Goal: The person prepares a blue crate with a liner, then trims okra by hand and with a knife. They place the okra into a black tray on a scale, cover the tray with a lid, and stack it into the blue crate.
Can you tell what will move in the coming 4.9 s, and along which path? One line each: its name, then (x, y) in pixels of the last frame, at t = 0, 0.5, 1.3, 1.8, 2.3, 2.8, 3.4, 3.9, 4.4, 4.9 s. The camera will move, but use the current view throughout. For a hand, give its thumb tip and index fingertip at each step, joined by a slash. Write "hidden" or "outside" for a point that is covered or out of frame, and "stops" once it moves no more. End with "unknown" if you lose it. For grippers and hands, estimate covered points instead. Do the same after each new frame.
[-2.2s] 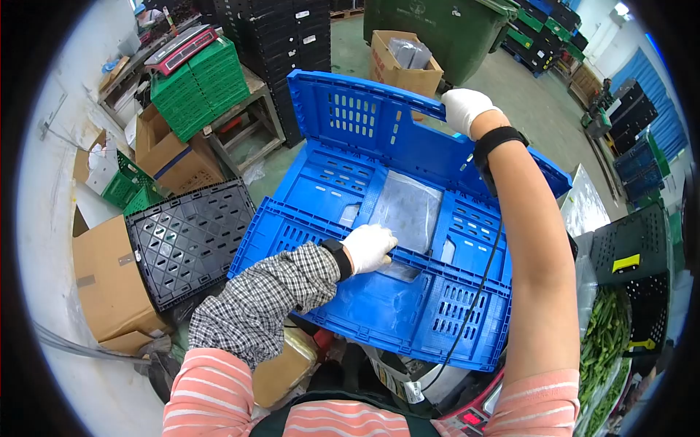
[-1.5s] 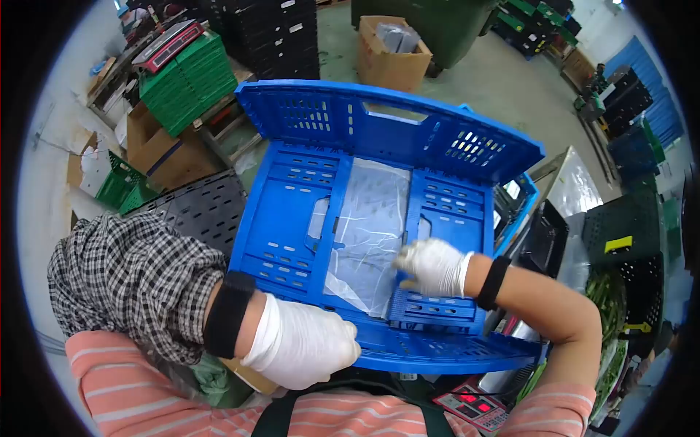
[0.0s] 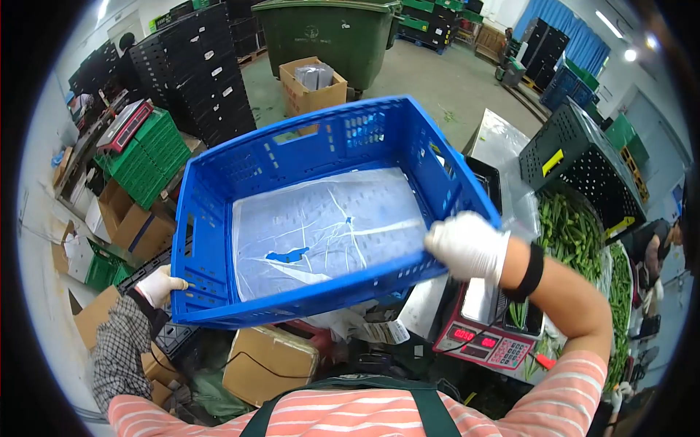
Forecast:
blue folding crate with liner: (326, 219) (334, 202) (368, 195) (378, 190) (379, 180) (381, 164) stops
red-handled knife: hidden (557, 307) (557, 307) (557, 307) (542, 380) (544, 363) stops
bunch of okra pods: hidden hidden hidden hidden hidden hidden hidden hidden (566, 343) (581, 360)
left hand: (184, 289)/(194, 274) (292, 285)/(291, 274) (405, 259)/(387, 251) (404, 293)/(387, 245) (396, 280)/(383, 249) (504, 377)/(512, 364) (552, 373)/(550, 371) (546, 387)/(544, 385) (549, 386)/(546, 385) (580, 351)/(578, 345)
right hand: (449, 250)/(443, 247) (458, 132)/(452, 131) (474, 170)/(470, 168) (518, 275)/(518, 251) (530, 382)/(536, 367) (544, 373)/(546, 364) (566, 329)/(563, 326) (544, 338)/(542, 341) (570, 342)/(563, 349) (588, 356)/(576, 362)

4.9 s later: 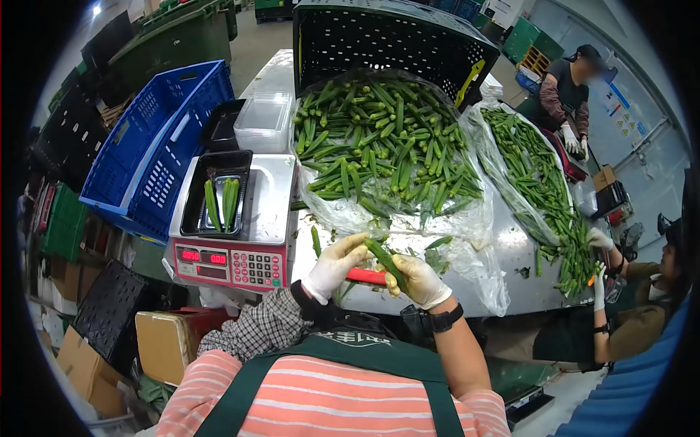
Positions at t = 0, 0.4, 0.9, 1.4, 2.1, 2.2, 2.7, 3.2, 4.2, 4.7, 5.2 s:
bunch of okra pods: (386, 262) (401, 272) (411, 276) (360, 247) (408, 224) (414, 220) (383, 243) (382, 247) (370, 247) (362, 239) (366, 241)
left hand: (362, 247)/(370, 239) (396, 259)/(401, 256) (407, 255)/(410, 259) (367, 234)/(376, 236) (425, 210)/(421, 202) (427, 215)/(424, 207) (394, 231)/(395, 228) (390, 235)/(396, 233) (379, 241)/(380, 234) (376, 234)/(372, 225) (379, 235)/(376, 225)
right hand: (398, 254)/(378, 267) (403, 269)/(393, 279) (413, 302)/(413, 292) (463, 238)/(464, 237) (445, 189)/(440, 187) (429, 200)/(424, 197) (425, 168)/(434, 156) (443, 194)/(446, 191) (422, 216)/(423, 205) (442, 177)/(441, 174) (411, 160)/(417, 157)

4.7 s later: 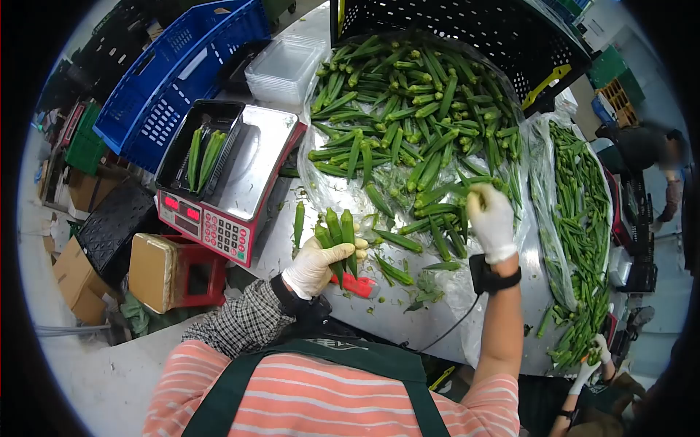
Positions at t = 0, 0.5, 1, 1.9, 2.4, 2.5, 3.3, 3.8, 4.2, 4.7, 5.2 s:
red-handled knife: (351, 283) (351, 283) (351, 283) (351, 283) (351, 283) (351, 283) (304, 285) (349, 274) stops
bunch of okra pods: (339, 243) (345, 247) (359, 228) (359, 242) (341, 255) (332, 255) (170, 129) (206, 149) stops
green okra pod: hidden hidden hidden hidden hidden hidden hidden (457, 238) (456, 239) (475, 224) (459, 370)
left hand: (351, 248)/(356, 230) (355, 249)/(362, 230) (375, 235)/(380, 211) (356, 231)/(376, 224) (325, 246)/(357, 239) (319, 255)/(347, 243) (174, 140)/(176, 117) (219, 246)/(237, 216) (390, 282)/(398, 277) (411, 271)/(418, 269) (401, 267)/(408, 269)
right hand: (471, 197)/(472, 191) (443, 156)/(454, 154) (438, 229)/(432, 223) (489, 164)/(482, 148) (357, 273)/(335, 254) (352, 282)/(332, 260) (290, 297)/(278, 280) (465, 231)/(470, 231) (461, 231)/(466, 233) (479, 235)/(466, 236) (476, 361)/(477, 357)

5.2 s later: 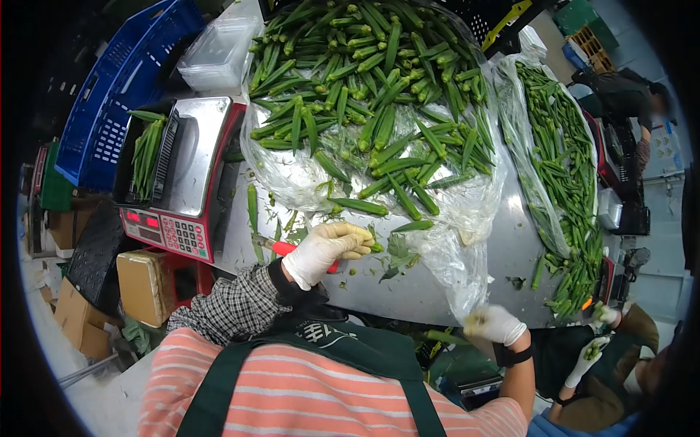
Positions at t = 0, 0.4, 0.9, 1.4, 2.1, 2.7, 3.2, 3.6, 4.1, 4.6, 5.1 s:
bunch of okra pods: hidden (443, 199) (394, 247) (369, 223) (324, 220) (329, 220) (317, 228) (301, 230) (319, 240) (100, 152) (141, 151)
left hand: (358, 237)/(369, 237) (354, 241)/(365, 241) (380, 254)/(393, 235) (369, 231)/(374, 197) (322, 201)/(331, 191) (329, 207)/(340, 196) (310, 214)/(330, 202) (293, 219)/(314, 206) (314, 273)/(322, 236) (95, 160)/(99, 142) (78, 148)/(83, 137)
right hand: (466, 326)/(467, 321) (443, 205)/(447, 200) (405, 253)/(407, 240) (403, 203)/(395, 189) (351, 186)/(348, 173) (349, 233)/(350, 216) (424, 168)/(423, 159) (403, 210)/(407, 198) (337, 263)/(336, 248) (351, 227)/(351, 209) (363, 211)/(363, 199)

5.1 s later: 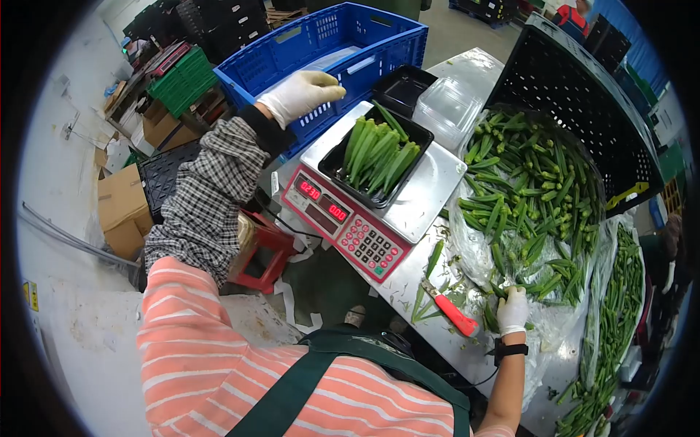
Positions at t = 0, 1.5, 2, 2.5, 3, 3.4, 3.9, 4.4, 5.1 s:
green okra pod: hidden (388, 161) (488, 383) hidden hidden hidden hidden hidden hidden
green okra pod: (390, 120) (390, 120) (390, 120) (395, 123) (386, 143) (392, 143) (394, 149) (386, 163) (424, 148)
left hand: (341, 93)/(336, 84) (264, 208)/(272, 196) (317, 104)/(323, 99) (376, 106)/(380, 106) (351, 166)/(351, 163) (359, 155)/(368, 140) (357, 163)/(374, 141) (354, 165)/(369, 146) (349, 172)/(367, 152)
right hand: (503, 300)/(508, 292) (416, 157)/(412, 149) (490, 403)/(491, 404) (446, 424)/(456, 425) (446, 374)/(457, 372) (408, 183)/(419, 170) (369, 170)/(386, 167) (380, 178)/(395, 173) (424, 164)/(430, 160)

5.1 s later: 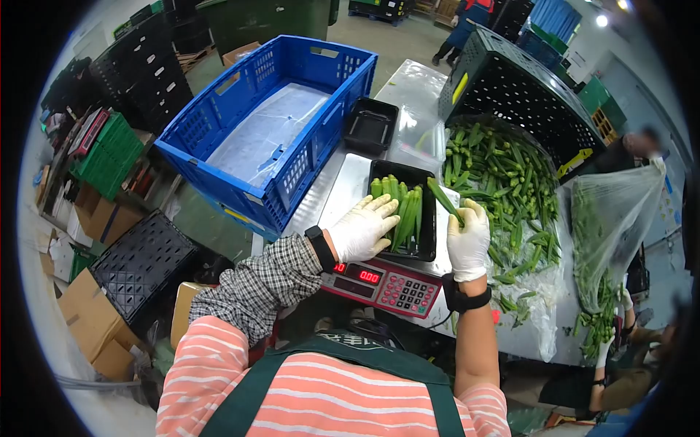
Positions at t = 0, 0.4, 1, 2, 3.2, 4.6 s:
green okra pod: (444, 200) (543, 316) hidden hidden hidden hidden
green okra pod: hidden hidden (503, 224) (469, 178) (424, 211) (424, 211)
left hand: (385, 242)/(395, 217) (391, 219)/(399, 204) (350, 242)/(356, 234) (342, 256)/(345, 248) (312, 268)/(314, 261) (334, 266)/(334, 259)
right hand: (454, 217)/(459, 213) (541, 332)/(543, 330) (506, 220)/(508, 215) (476, 172)/(475, 154) (432, 155)/(431, 152) (430, 153)/(428, 153)

